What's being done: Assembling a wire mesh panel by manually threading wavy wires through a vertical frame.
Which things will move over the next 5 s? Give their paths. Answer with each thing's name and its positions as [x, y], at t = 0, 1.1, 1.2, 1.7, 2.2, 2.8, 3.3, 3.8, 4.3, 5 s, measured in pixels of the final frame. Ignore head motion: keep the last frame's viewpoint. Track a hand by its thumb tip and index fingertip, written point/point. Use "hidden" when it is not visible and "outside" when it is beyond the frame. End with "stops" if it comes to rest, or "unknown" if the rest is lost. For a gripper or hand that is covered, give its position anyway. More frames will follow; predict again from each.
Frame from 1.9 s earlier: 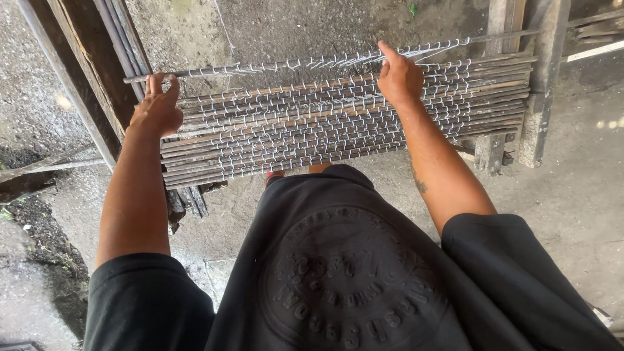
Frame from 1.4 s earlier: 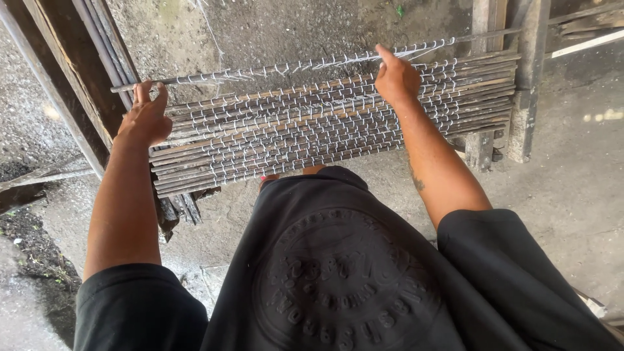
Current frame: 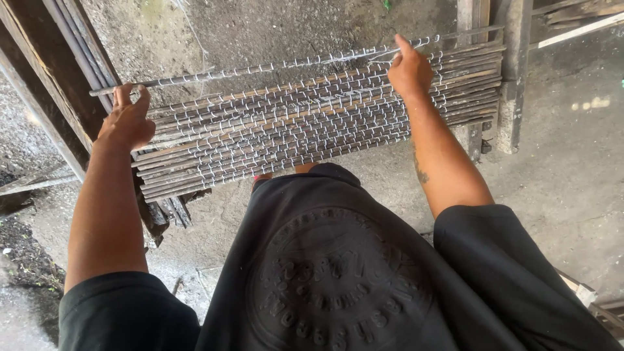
thin rod with hanging white strands: [297, 63] [292, 64] [292, 64] [293, 65] [305, 77] stops
left hand: [135, 130]/[145, 87] [137, 130]/[146, 88] [138, 129]/[146, 88] [137, 121]/[149, 97] [216, 205]/[212, 206] [210, 266]/[211, 254] [229, 260]/[229, 247] [262, 241]/[259, 229] [278, 234]/[280, 221] [124, 124]/[111, 100]
right hand: [400, 60]/[399, 37] [432, 53]/[433, 31] [437, 55]/[437, 31] [450, 62]/[442, 37] [443, 176]/[447, 170] [403, 245]/[408, 235] [342, 275]/[348, 258] [390, 215]/[390, 207] [376, 192]/[373, 186] [317, 33]/[315, 6]

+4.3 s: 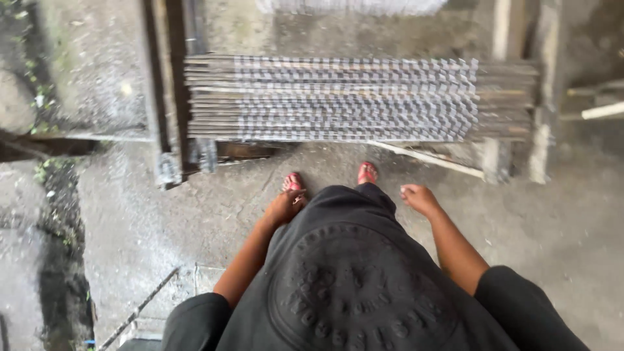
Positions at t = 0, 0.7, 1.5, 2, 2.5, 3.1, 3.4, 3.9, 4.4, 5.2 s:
thin rod with hanging white strands: hidden outside outside [333, 21] [343, 26] [323, 19] [321, 21] [321, 24] stops
left hand: [301, 201]/[305, 191] [215, 49]/[214, 29] outside [211, 35]/[224, 15] [214, 47]/[219, 23] [200, 53]/[215, 26] [200, 59]/[217, 31] [199, 61]/[218, 31] [205, 62]/[219, 34] [212, 62]/[230, 34]
right hand: [404, 190]/[402, 188] [382, 16]/outside outside [369, 42]/[377, 21] [358, 45]/[365, 25] [246, 52]/[248, 28] [238, 55]/[237, 29] [256, 47]/[261, 31] stops

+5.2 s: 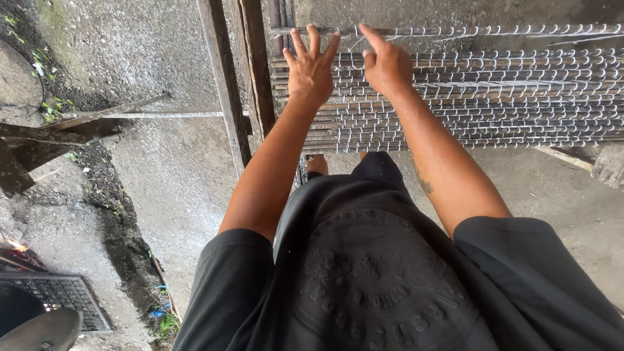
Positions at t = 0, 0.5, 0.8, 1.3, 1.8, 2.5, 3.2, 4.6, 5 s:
thin rod with hanging white strands: [483, 30] [480, 31] [483, 32] [482, 31] [481, 32] [483, 30] [489, 31] [494, 31] [500, 34]
right hand: [368, 51]/[368, 23] [373, 45]/[376, 17] [382, 51]/[387, 23] [398, 47]/[404, 18] [390, 46]/[393, 18] [376, 50]/[375, 23] [423, 48]/[428, 21] [441, 46]/[442, 20] [471, 41]/[481, 19]

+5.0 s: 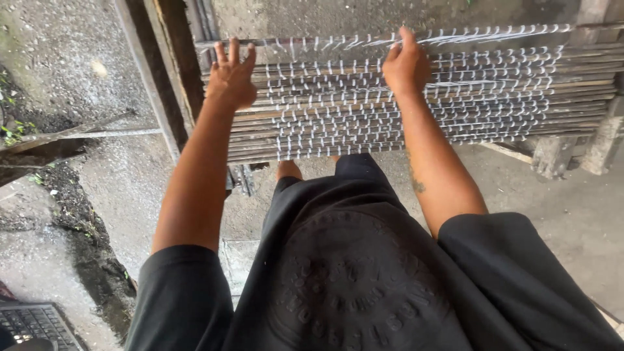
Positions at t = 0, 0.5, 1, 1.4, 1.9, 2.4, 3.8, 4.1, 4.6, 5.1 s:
thin rod with hanging white strands: [411, 37] [422, 38] [420, 39] [422, 37] [424, 37] [424, 38] [422, 41] stops
left hand: [235, 85]/[254, 40] [241, 89]/[260, 44] [242, 91]/[260, 46] [242, 91]/[261, 46] [246, 91]/[261, 45] [248, 92]/[262, 45] [247, 91]/[262, 48] [248, 92]/[262, 48] stops
right hand: [394, 45]/[400, 25] [401, 52]/[398, 29] [392, 50]/[387, 25] [392, 52]/[386, 30] [402, 53]/[399, 31] [425, 46]/[431, 24] [440, 50]/[445, 30] [449, 51]/[455, 30] [439, 57]/[438, 33] [449, 54]/[448, 31]

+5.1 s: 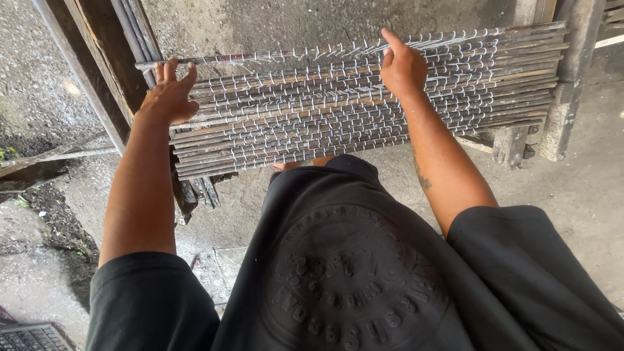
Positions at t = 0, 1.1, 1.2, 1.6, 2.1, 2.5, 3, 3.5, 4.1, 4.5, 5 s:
thin rod with hanging white strands: [351, 46] [348, 47] [347, 48] [348, 47] [348, 47] [346, 46] [344, 45] [345, 45] [342, 57] [315, 86] [315, 86]
left hand: [187, 108]/[195, 64] [187, 109]/[196, 65] [187, 109]/[197, 64] [188, 108]/[197, 65] [189, 108]/[197, 66] [189, 106]/[197, 66] [190, 106]/[198, 65] [190, 106]/[198, 65] [190, 110]/[194, 81] [270, 243]/[271, 241] [249, 286]/[252, 276]
right hand: [388, 54]/[383, 31] [415, 52]/[417, 30] [417, 51]/[420, 27] [433, 50]/[439, 25] [450, 49]/[454, 26] [464, 50]/[465, 27] [471, 48]/[476, 24] [493, 48]/[498, 23] [505, 59]/[515, 31] [354, 178]/[347, 172] [317, 212]/[313, 204]

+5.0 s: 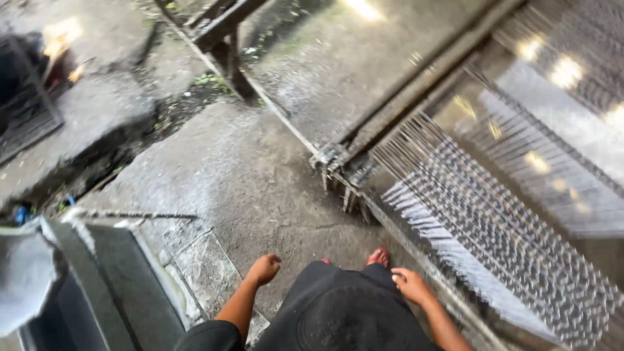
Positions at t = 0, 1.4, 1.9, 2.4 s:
left hand: [275, 264]/[281, 263] [259, 306]/[263, 303] [255, 298]/[261, 294] [258, 301]/[262, 298]
right hand: [395, 276]/[391, 271] [378, 258]/[378, 257] stops

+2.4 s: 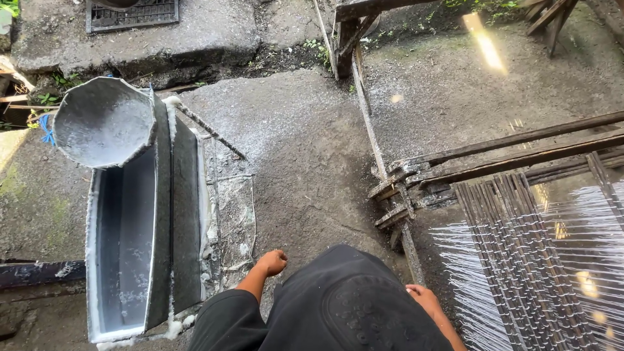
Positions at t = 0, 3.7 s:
left hand: [284, 263]/[286, 261] [229, 50]/[233, 54]
right hand: [407, 287]/[404, 286] outside

